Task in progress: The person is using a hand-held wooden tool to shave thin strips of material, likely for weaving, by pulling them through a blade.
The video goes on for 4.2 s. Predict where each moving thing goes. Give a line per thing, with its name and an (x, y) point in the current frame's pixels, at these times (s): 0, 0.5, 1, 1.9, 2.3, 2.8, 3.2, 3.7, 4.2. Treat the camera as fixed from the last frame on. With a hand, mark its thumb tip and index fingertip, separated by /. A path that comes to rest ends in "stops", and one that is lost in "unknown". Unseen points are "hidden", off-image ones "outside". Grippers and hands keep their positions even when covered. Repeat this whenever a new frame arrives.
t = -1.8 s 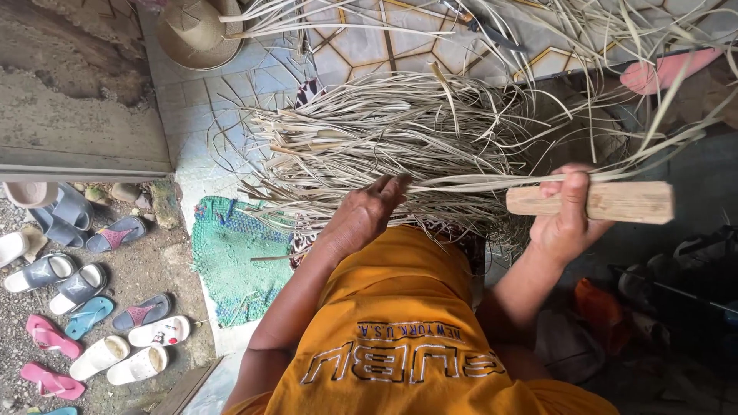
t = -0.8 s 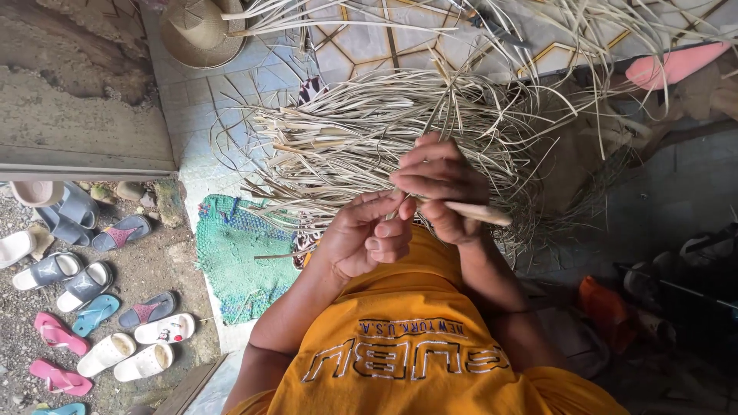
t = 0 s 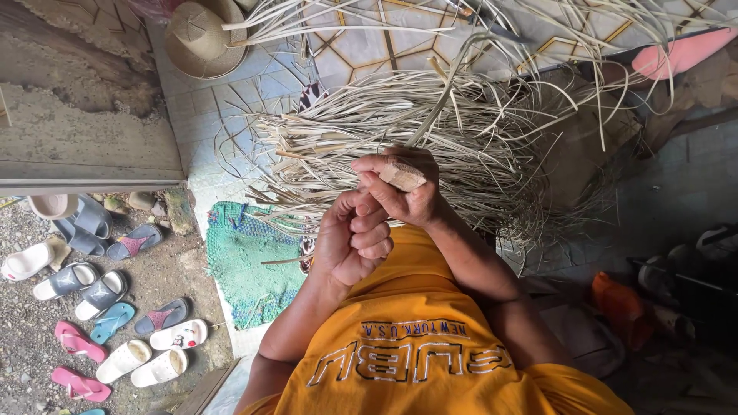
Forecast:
flat wooden scraper: (401, 176) (426, 121) (528, 79) (420, 160) (395, 167) (419, 129) (491, 105) (580, 100) (480, 188)
small bunch of dried leaf strips: (436, 113) (404, 133) (396, 143) (440, 114) (446, 132) (384, 157) (381, 180) (319, 186) (311, 105)
left hand: (364, 196)/(356, 212) (346, 205)/(342, 228) (223, 232)/(212, 254) (376, 206)/(359, 213) (386, 190)/(367, 200) (363, 225)/(334, 258) (264, 293)/(245, 311) outside (210, 231)/(238, 250)
right hand: (365, 175)/(357, 164) (393, 108)/(386, 99) (513, 53)/(513, 44) (392, 151)/(387, 155) (374, 162)/(356, 149) (396, 110)/(379, 100) (478, 81)/(477, 69) (576, 71)/(579, 58) (461, 162)/(437, 161)

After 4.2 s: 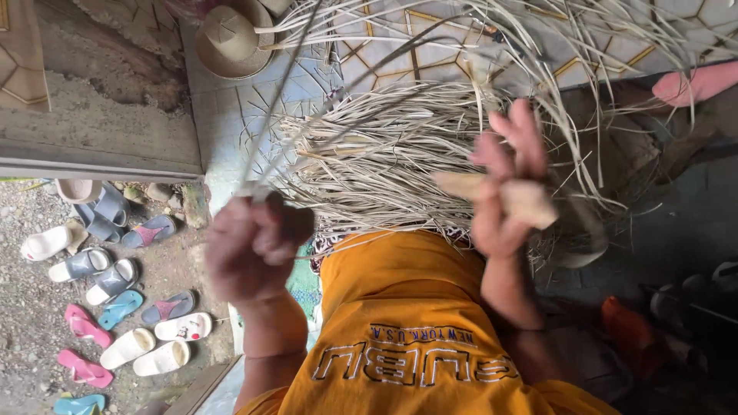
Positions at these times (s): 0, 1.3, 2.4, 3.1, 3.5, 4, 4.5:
flat wooden scraper: (498, 194) (505, 95) (484, 151) (493, 147) (542, 132) (651, 149) (702, 182)
small bunch of dried leaf strips: (346, 104) (400, 162) (495, 133) (491, 132) (471, 184) (481, 230) (592, 155)
left hand: (243, 215)/(268, 234) (277, 274)/(270, 307) (439, 157)/(442, 160) (453, 168)/(451, 175) (426, 225)/(442, 225) (381, 291)/(386, 286) (410, 237)/(408, 217)
right hand: (481, 168)/(457, 166) (503, 64)/(493, 86) (456, 130)/(474, 159) (463, 125)/(478, 150) (531, 103)/(546, 101) (664, 116)/(648, 131) (724, 132)/(707, 155)

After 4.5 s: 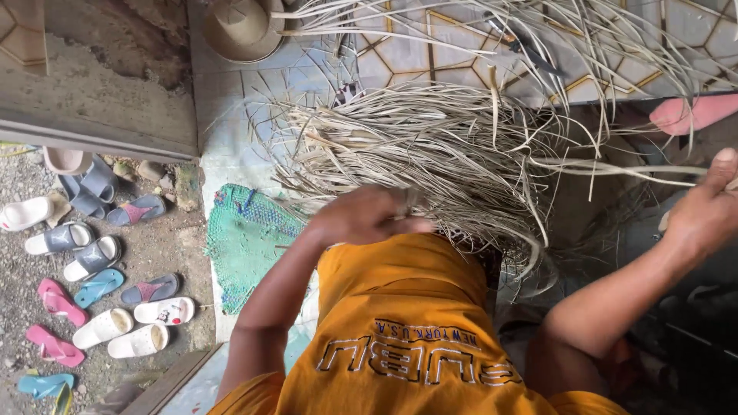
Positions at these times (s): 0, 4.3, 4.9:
flat wooden scraper: (703, 203) (595, 126) (595, 170)
right hand: (730, 157)/(709, 177) (641, 83)/(617, 66) (625, 134)/(612, 131)

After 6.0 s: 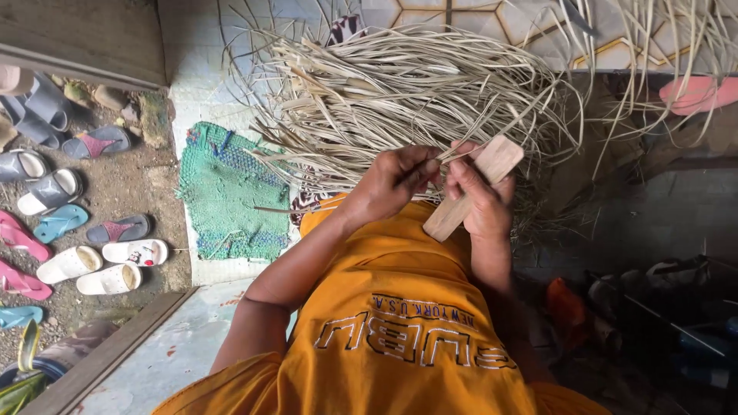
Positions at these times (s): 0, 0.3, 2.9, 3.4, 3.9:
flat wooden scraper: (473, 188) (470, 192) hidden hidden (672, 236)
thin bunch of dried leaf strips: (502, 130) (505, 125) (392, 161) (77, 7) hidden
left hand: (433, 166)/(441, 170) (444, 176)/(452, 178) (19, 74)/(30, 75) (17, 72)/(21, 76) outside

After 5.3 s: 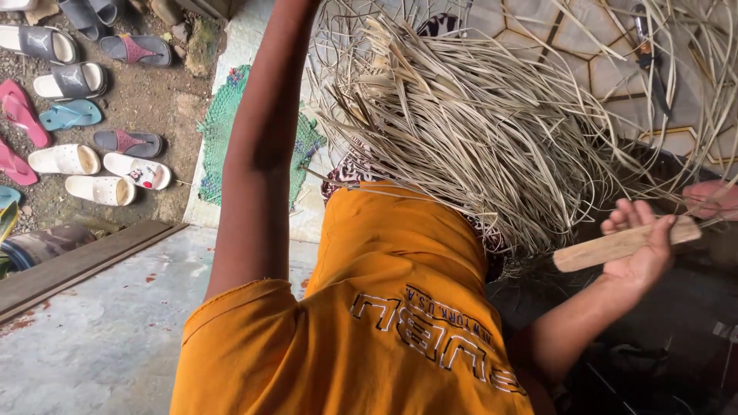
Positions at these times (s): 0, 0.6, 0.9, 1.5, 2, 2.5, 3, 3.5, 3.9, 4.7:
flat wooden scraper: (626, 243) (579, 252) (567, 249) (532, 216) (610, 276) (581, 265) (547, 252) (633, 216) (597, 216) (615, 222)
thin bunch of dried leaf strips: hidden (495, 93) (504, 104) (606, 155) (505, 162) (444, 8) (637, 96) (650, 191) (662, 199) (647, 165)
left hand: (405, 16)/(416, 25) (427, 86)/(423, 78) (435, 108)/(435, 111) (503, 206)/(506, 204) (337, 45)/(343, 54) (368, 29)/(374, 23) (541, 129)/(531, 136) (549, 197)/(543, 197) (567, 217)/(563, 212) (586, 228)/(562, 227)
right hand: (677, 218)/(647, 201) (620, 228)/(618, 215) (598, 224)/(580, 214) (522, 187)/(519, 184) (665, 266)/(655, 258) unknown

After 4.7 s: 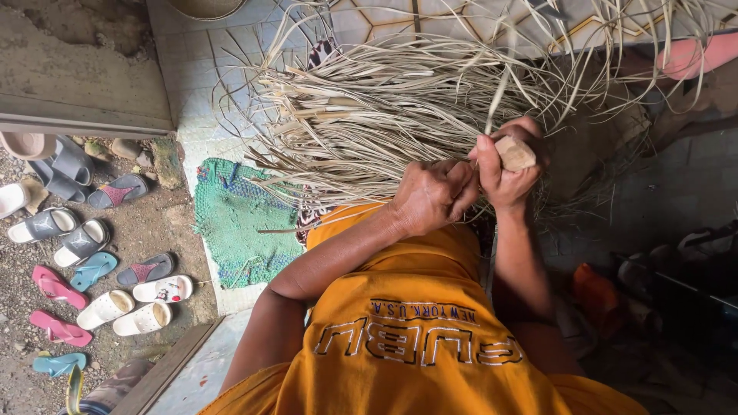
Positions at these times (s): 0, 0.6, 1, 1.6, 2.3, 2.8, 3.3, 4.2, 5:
flat wooden scraper: (512, 157) (572, 107) (452, 166) (549, 91) (426, 177) (661, 123) (426, 165) (434, 171) (583, 129)
thin bunch of dried leaf strips: (499, 98) (486, 144) (450, 107) (472, 160) (481, 119) (438, 157) (449, 141) (457, 146) (388, 165)
left hand: (475, 181)/(460, 189) (423, 197)/(409, 217) (429, 184)/(415, 193) (409, 238)/(391, 260) (412, 200)/(404, 206) (390, 189)/(376, 207) (421, 189)/(400, 201) (424, 201)/(396, 217) (344, 210)/(322, 226)
right hand: (479, 134)/(485, 148) (572, 71)/(583, 60) (424, 157)/(421, 160) (534, 62)/(552, 75) (409, 150)/(426, 170) (684, 73)/(667, 66) (405, 147)/(425, 162) (413, 153)/(423, 162) (589, 98)/(580, 91)

